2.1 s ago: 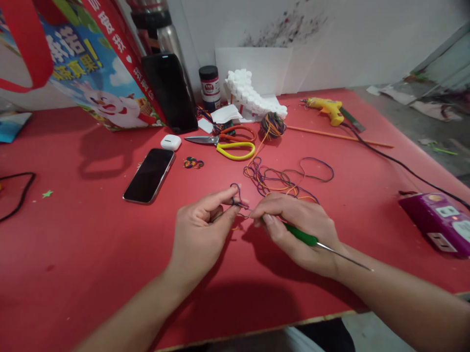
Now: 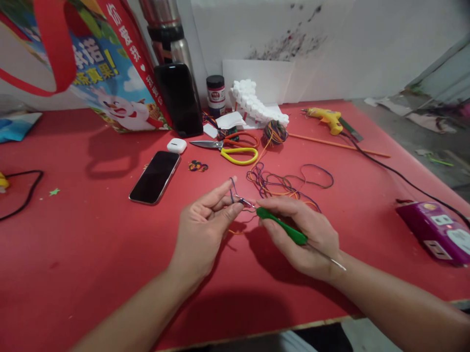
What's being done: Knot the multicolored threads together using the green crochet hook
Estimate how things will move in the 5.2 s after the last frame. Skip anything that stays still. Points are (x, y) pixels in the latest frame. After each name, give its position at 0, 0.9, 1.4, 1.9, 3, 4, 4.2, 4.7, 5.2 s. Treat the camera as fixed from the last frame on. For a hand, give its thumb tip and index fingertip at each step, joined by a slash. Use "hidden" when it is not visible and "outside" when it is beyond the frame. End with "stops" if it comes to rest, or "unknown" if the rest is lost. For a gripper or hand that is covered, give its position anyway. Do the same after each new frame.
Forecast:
green crochet hook: (286, 229) (303, 212) (312, 209) (304, 205) (289, 210) (295, 211) (292, 213) (300, 215) (300, 209)
multicolored threads: (243, 202) (242, 203) (244, 208) (249, 207) (243, 204) (248, 209) (249, 208) (254, 210) (256, 208)
left hand: (247, 202)/(235, 178) (242, 201)/(235, 176) (243, 207)/(242, 182) (249, 209)/(242, 182) (252, 202)/(236, 168) (261, 208)/(244, 166) (258, 206)/(237, 168) (262, 214)/(236, 169) (263, 212)/(237, 168)
right hand: (265, 218)/(253, 206) (277, 210)/(269, 209) (284, 210)/(277, 207) (288, 207)/(279, 200) (270, 208)/(262, 202) (271, 208)/(259, 201) (260, 216)/(255, 204) (261, 214)/(258, 212) (262, 212)/(260, 203)

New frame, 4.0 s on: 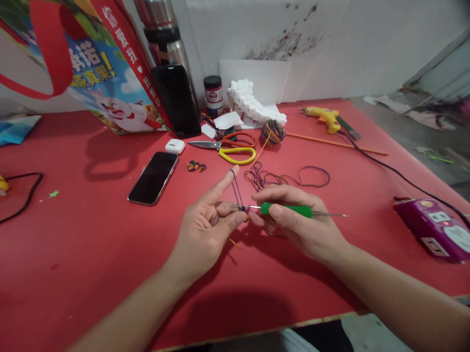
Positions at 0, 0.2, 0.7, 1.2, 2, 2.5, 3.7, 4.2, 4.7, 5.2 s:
green crochet hook: (290, 210) (288, 212) (295, 213) (295, 208) (293, 215) (293, 218) (295, 231) (303, 234) (314, 196) (293, 196)
multicolored threads: (245, 208) (246, 208) (250, 210) (253, 208) (249, 218) (251, 222) (250, 228) (250, 223) (264, 196) (255, 188)
left hand: (257, 207)/(241, 166) (254, 206)/(234, 169) (259, 213)/(233, 169) (260, 212)/(234, 168) (246, 199)/(241, 203) (248, 203)/(242, 202) (253, 207)/(245, 212) (248, 200)/(246, 205) (262, 210)/(262, 207) (268, 198)/(258, 182)
right hand: (267, 207)/(255, 200) (256, 216)/(251, 203) (258, 213)/(254, 212) (258, 211)/(256, 202) (257, 226)/(254, 222) (258, 235)/(259, 232) (254, 243)/(265, 240) (258, 244)/(268, 242) (271, 196)/(281, 192) (256, 189)/(260, 186)

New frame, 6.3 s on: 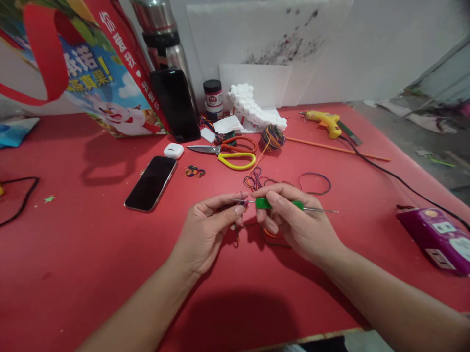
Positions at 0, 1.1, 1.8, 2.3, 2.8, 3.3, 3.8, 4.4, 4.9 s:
green crochet hook: (283, 204) (289, 210) (286, 222) (285, 227) (285, 226) (284, 228) (291, 220) (290, 231) (300, 242)
multicolored threads: (242, 201) (232, 199) (233, 201) (232, 202) (237, 202) (241, 205) stops
left hand: (252, 209)/(246, 197) (243, 203)/(233, 186) (244, 205)/(234, 187) (241, 205)/(230, 187) (246, 205)/(233, 186) (250, 210)/(237, 185) (248, 211)/(239, 186) (246, 209)/(234, 184) (251, 209)/(234, 181)
right hand: (264, 193)/(254, 196) (263, 201)/(255, 200) (260, 209)/(252, 210) (259, 212)/(249, 215) (259, 211)/(249, 207) (257, 219)/(251, 213) (263, 213)/(258, 210) (262, 217)/(256, 214) (267, 226)/(258, 228)

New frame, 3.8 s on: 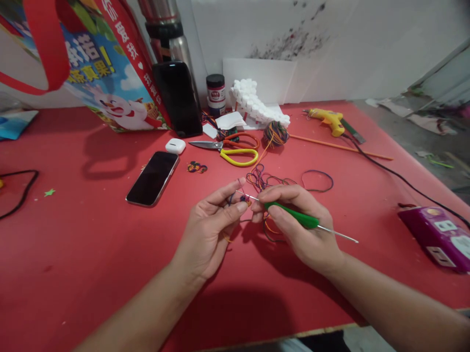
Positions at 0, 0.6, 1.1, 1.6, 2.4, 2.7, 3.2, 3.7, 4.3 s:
green crochet hook: (295, 215) (294, 226) (305, 237) (304, 233) (267, 253) (277, 256) (283, 254) (317, 217) (320, 205)
multicolored threads: (245, 199) (242, 198) (242, 200) (242, 198) (246, 204) (244, 204) (245, 202) (252, 209) (260, 220)
left hand: (252, 205)/(242, 181) (250, 203)/(237, 179) (255, 204)/(237, 176) (244, 201)/(234, 174) (250, 204)/(233, 180) (252, 204)/(235, 177) (248, 204)/(237, 175) (253, 212)/(256, 180) (256, 221)/(274, 195)
right hand: (267, 208)/(262, 204) (266, 212)/(260, 209) (271, 221)/(263, 222) (272, 217)/(264, 220) (258, 231)/(236, 219) (258, 234)/(242, 226) (258, 230)/(247, 224) (273, 213)/(273, 218) (279, 214)/(284, 220)

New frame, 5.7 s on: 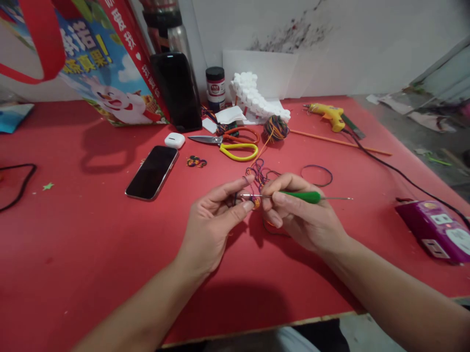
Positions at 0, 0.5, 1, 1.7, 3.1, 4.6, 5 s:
green crochet hook: (298, 197) (305, 209) (296, 214) (288, 228) (313, 207) (312, 213) (296, 217)
multicolored threads: (254, 200) (250, 196) (246, 194) (247, 200) (245, 201) (251, 230) (259, 210)
left hand: (259, 203)/(250, 180) (260, 199)/(246, 176) (254, 196)/(239, 174) (258, 201)/(239, 176) (253, 203)/(248, 175) (253, 233)/(275, 237) (241, 228)/(256, 234)
right hand: (272, 196)/(272, 195) (269, 201)/(261, 199) (267, 202)/(250, 201) (257, 213)/(245, 210) (276, 205)/(268, 208) (276, 227)/(272, 233) (267, 221)/(263, 229)

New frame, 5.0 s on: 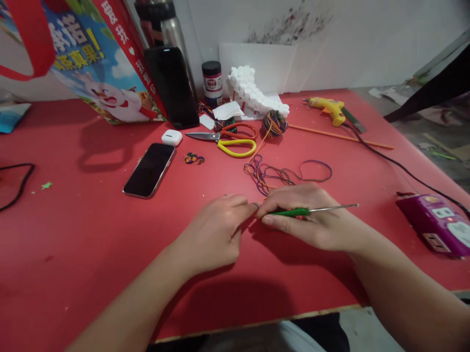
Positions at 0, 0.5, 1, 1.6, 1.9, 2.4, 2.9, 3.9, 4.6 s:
green crochet hook: (292, 212) (302, 200) (297, 190) (290, 197) (288, 195) (285, 187) (286, 195) (284, 187) (288, 196)
multicolored threads: (256, 206) (251, 232) (250, 205) (242, 198) (241, 196) (241, 192) (239, 195) (240, 191) (243, 195)
left hand: (238, 224)/(253, 230) (254, 233)/(270, 240) (259, 208)/(258, 180) (253, 202)/(250, 173) (254, 204)/(251, 176) (255, 199)/(250, 178) (251, 195)/(243, 181) (250, 192)/(243, 186) (253, 193)/(246, 185)
right hand: (263, 217)/(259, 225) (276, 215)/(271, 222) (278, 192)/(268, 195) (264, 195)/(257, 191) (265, 189)/(257, 188) (269, 179)/(260, 182) (268, 195)/(258, 193) (265, 181)/(255, 182) (258, 191)/(255, 192)

